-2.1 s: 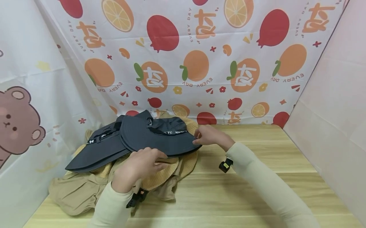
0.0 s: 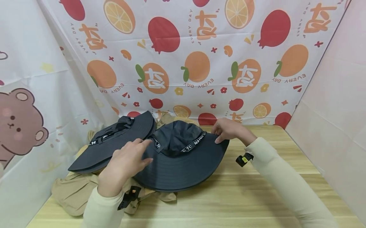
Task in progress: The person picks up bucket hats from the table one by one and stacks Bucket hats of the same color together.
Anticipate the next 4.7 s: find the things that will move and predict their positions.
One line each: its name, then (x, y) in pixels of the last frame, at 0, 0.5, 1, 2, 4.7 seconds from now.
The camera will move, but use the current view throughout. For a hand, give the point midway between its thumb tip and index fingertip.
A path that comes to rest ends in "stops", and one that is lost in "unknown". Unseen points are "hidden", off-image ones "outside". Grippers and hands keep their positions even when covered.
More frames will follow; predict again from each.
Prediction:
dark gray bucket hat with lettered band: (179, 154) (181, 155) (183, 157) (196, 152) (255, 144)
left hand: (142, 153) (137, 149) (137, 153) (146, 150) (206, 132)
right hand: (204, 141) (210, 141) (213, 141) (224, 139) unknown

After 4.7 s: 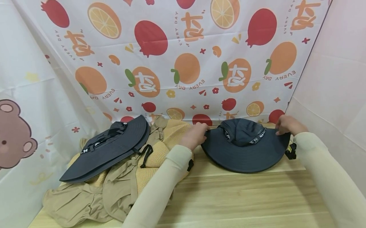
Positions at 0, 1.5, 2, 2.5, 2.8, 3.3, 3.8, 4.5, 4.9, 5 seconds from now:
dark gray bucket hat with lettered band: (245, 144) (247, 144) (247, 144) (246, 145) (235, 145) stops
left hand: (199, 134) (205, 138) (205, 139) (207, 135) (207, 136) (191, 144) (174, 148) (158, 148) (154, 146) (152, 146)

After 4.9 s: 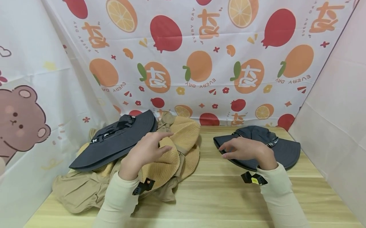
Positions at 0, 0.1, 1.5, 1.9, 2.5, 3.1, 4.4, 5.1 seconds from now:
dark bucket hat marked 14: (116, 139) (116, 139) (116, 139) (117, 139) (115, 137) (118, 125) (167, 132) (179, 139)
left hand: (163, 142) (161, 141) (82, 143) (79, 150) (70, 143) (77, 131) (114, 135) (127, 138)
right hand: (211, 156) (211, 156) (209, 158) (209, 157) (209, 157) (209, 157) (215, 150) (222, 139)

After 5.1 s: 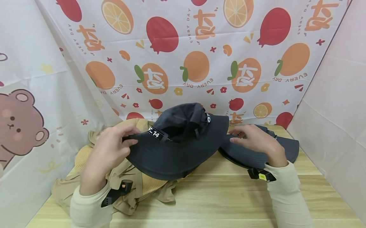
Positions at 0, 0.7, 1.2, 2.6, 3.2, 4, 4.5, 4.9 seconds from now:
dark bucket hat marked 14: (177, 139) (189, 148) (194, 150) (208, 137) (217, 127) (251, 118) (265, 117) (268, 124)
left hand: (125, 140) (137, 143) (140, 143) (143, 138) (151, 131) (184, 118) (200, 115) (206, 116)
right hand: (221, 139) (223, 135) (229, 145) (245, 126) (257, 113) (294, 100) (311, 98) (308, 103)

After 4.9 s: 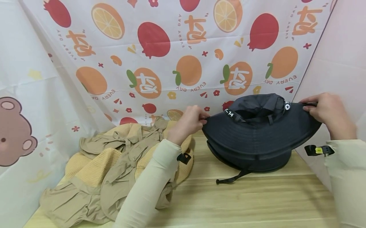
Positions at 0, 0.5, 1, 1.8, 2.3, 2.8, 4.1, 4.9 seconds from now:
dark bucket hat marked 14: (260, 125) (256, 136) (252, 140) (251, 144) (252, 146) stops
left hand: (199, 120) (203, 125) (201, 129) (204, 131) (204, 135) (204, 138) (206, 141) (208, 136)

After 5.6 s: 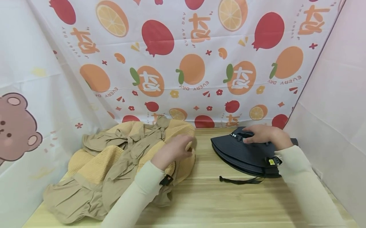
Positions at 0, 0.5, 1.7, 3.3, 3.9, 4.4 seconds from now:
straw-brimmed hat with khaki fabric: (132, 174) (132, 174) (132, 174) (143, 170) (145, 157) (149, 158)
left hand: (184, 149) (160, 157) (148, 174) (141, 181) (125, 159) (133, 148)
right hand: (234, 137) (222, 142) unknown

